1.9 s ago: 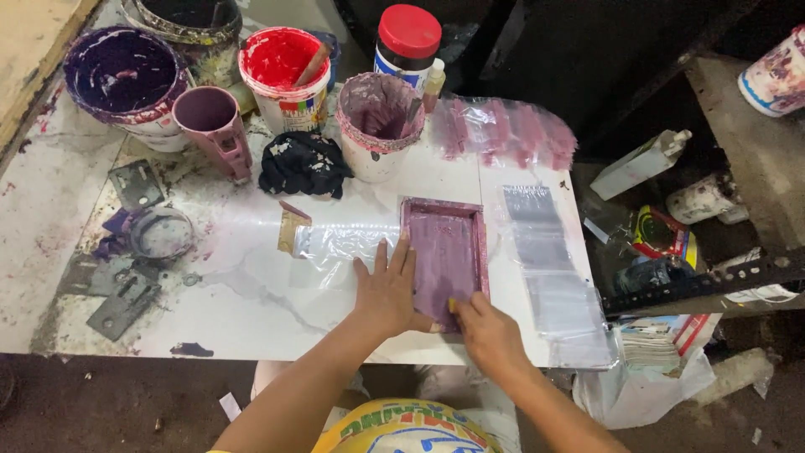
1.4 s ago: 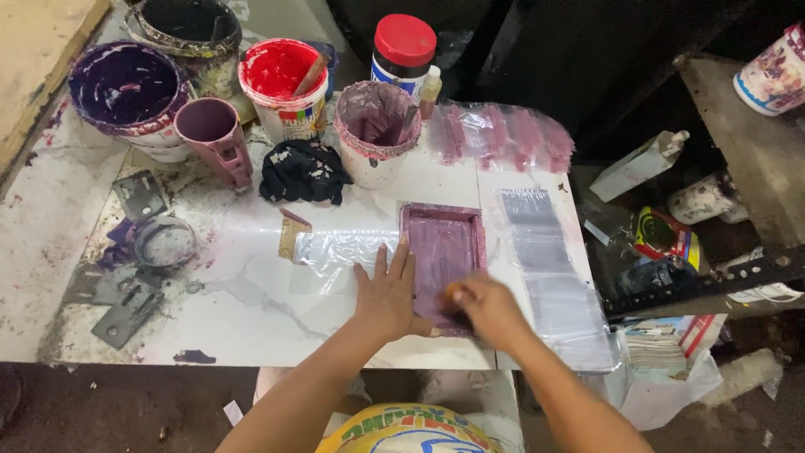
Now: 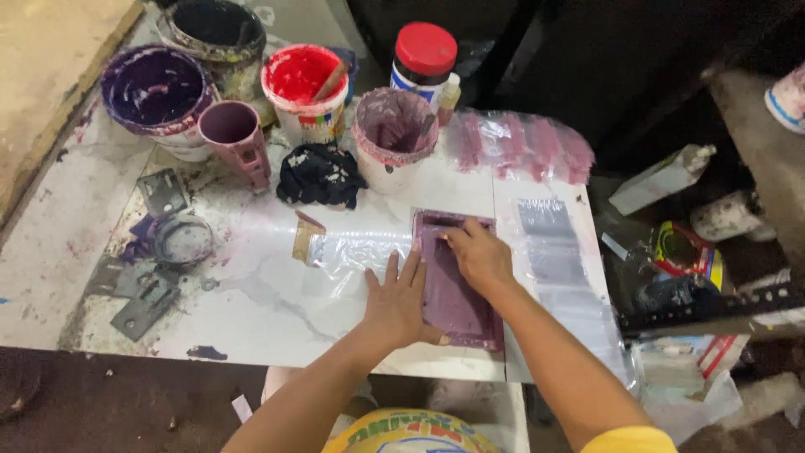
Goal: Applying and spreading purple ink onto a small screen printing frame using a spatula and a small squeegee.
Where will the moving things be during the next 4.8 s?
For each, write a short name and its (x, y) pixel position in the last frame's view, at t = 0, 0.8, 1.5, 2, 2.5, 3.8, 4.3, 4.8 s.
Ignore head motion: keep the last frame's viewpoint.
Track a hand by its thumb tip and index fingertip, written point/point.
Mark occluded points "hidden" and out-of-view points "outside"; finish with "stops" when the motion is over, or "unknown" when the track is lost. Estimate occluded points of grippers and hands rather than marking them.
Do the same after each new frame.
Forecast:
small yellow squeegee: (444, 237) (454, 246) (451, 302) (452, 258) (455, 249) (452, 283) (454, 238) (453, 322)
right hand: (448, 239)/(450, 236) (461, 251)/(462, 252) (459, 302)/(459, 304) (459, 263)/(457, 264) (461, 256)/(462, 253) (460, 290)/(457, 292) (460, 240)/(459, 236) (468, 332)/(460, 329)

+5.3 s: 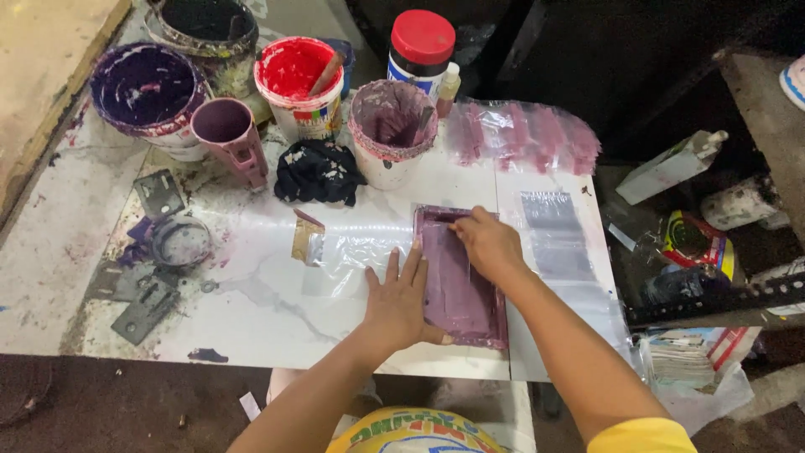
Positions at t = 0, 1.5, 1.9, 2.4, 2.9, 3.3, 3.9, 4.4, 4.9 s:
small yellow squeegee: (454, 228) (457, 228) (455, 308) (457, 328) (454, 233) (460, 321) (462, 326) stops
left hand: (450, 340)/(424, 262) (446, 339)/(423, 262) (450, 338)/(423, 261) (450, 340)/(424, 258) (451, 340)/(424, 257) (451, 338)/(424, 257) (440, 295)/(425, 258) (394, 302)/(375, 258) (395, 306)/(374, 259)
right hand: (461, 231)/(460, 231) (463, 230)/(462, 229) (464, 320)/(458, 316) (473, 340)/(462, 333) (459, 237)/(453, 232) (464, 336)/(462, 322) (464, 354)/(462, 318) (514, 331)/(514, 319) (495, 324)/(505, 309)

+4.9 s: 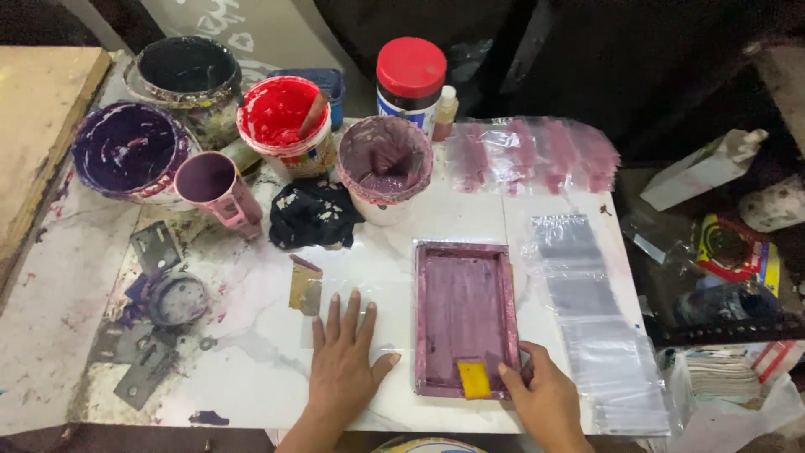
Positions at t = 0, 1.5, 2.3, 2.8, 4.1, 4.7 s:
purple screen printing frame: (465, 318) (564, 317) (449, 334) (418, 329) (379, 317) (386, 316)
small yellow squeegee: (474, 379) (562, 398) (461, 412) (424, 406) (383, 386) (390, 387)
clear plastic bag with purple stripe: (391, 310) (393, 329) (360, 353) (360, 353) (448, 315) (447, 322)
left hand: (396, 353)/(372, 303) (446, 363)/(424, 307) (399, 365)/(396, 357) (377, 361)/(370, 352) (339, 347)/(335, 343) (343, 350)/(341, 343)
right hand: (505, 369)/(517, 349) (598, 388)/(611, 369) (497, 381)/(505, 353) (463, 381)/(474, 353) (487, 305)/(480, 301) (487, 305)/(486, 289)

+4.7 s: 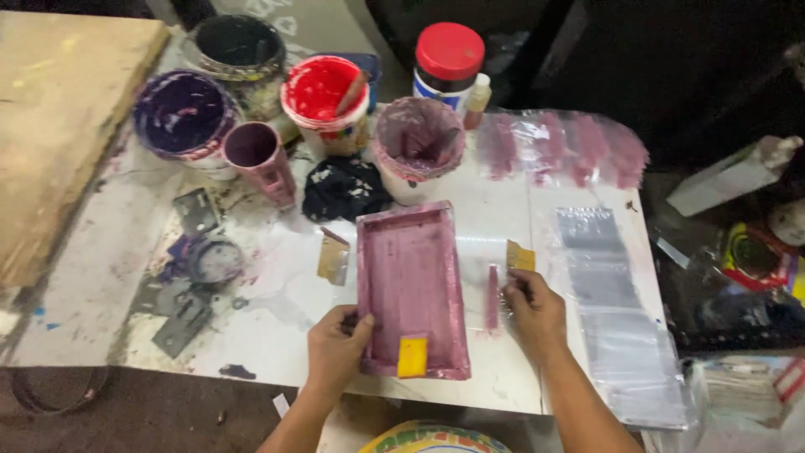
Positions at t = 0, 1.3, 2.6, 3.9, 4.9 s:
purple screen printing frame: (410, 292) (410, 291) (465, 293) (474, 301) (528, 303)
small yellow squeegee: (413, 356) (411, 356) (469, 351) (477, 363) (527, 366)
clear plastic bag with purple stripe: (473, 296) (490, 299) (536, 326) (431, 283) (431, 283)
left hand: (369, 319)/(367, 313) (368, 318)/(364, 313) (426, 309)/(415, 302) (436, 322)/(425, 312) (417, 325)/(394, 287)
right hand: (510, 289)/(510, 274) (545, 298)/(560, 276) (527, 355)/(525, 341) (512, 362)/(522, 351) (574, 357)/(575, 360)

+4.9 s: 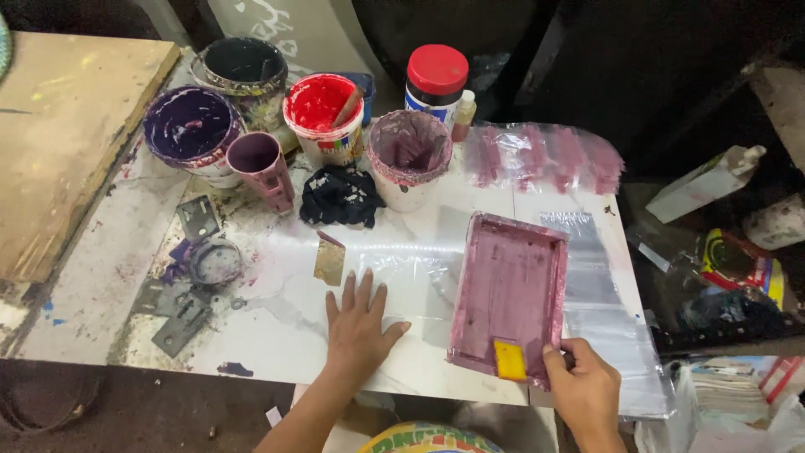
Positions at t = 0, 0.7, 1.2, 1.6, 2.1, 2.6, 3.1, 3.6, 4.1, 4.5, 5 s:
purple screen printing frame: (509, 299) (521, 300) (494, 303) (471, 308) (455, 296) stops
small yellow squeegee: (509, 360) (521, 361) (497, 364) (476, 369) (457, 354) stops
left hand: (404, 322)/(382, 287) (465, 305)/(462, 265) (407, 304)/(374, 269) (412, 325)/(410, 316) (413, 323)/(407, 304) (397, 317)/(394, 303) (405, 318)/(404, 305) stops
right hand: (552, 349)/(554, 353) (563, 352)/(567, 352) (537, 349)/(540, 357) (514, 352)/(517, 362) (496, 338)/(501, 334) (494, 348)/(492, 327) stops

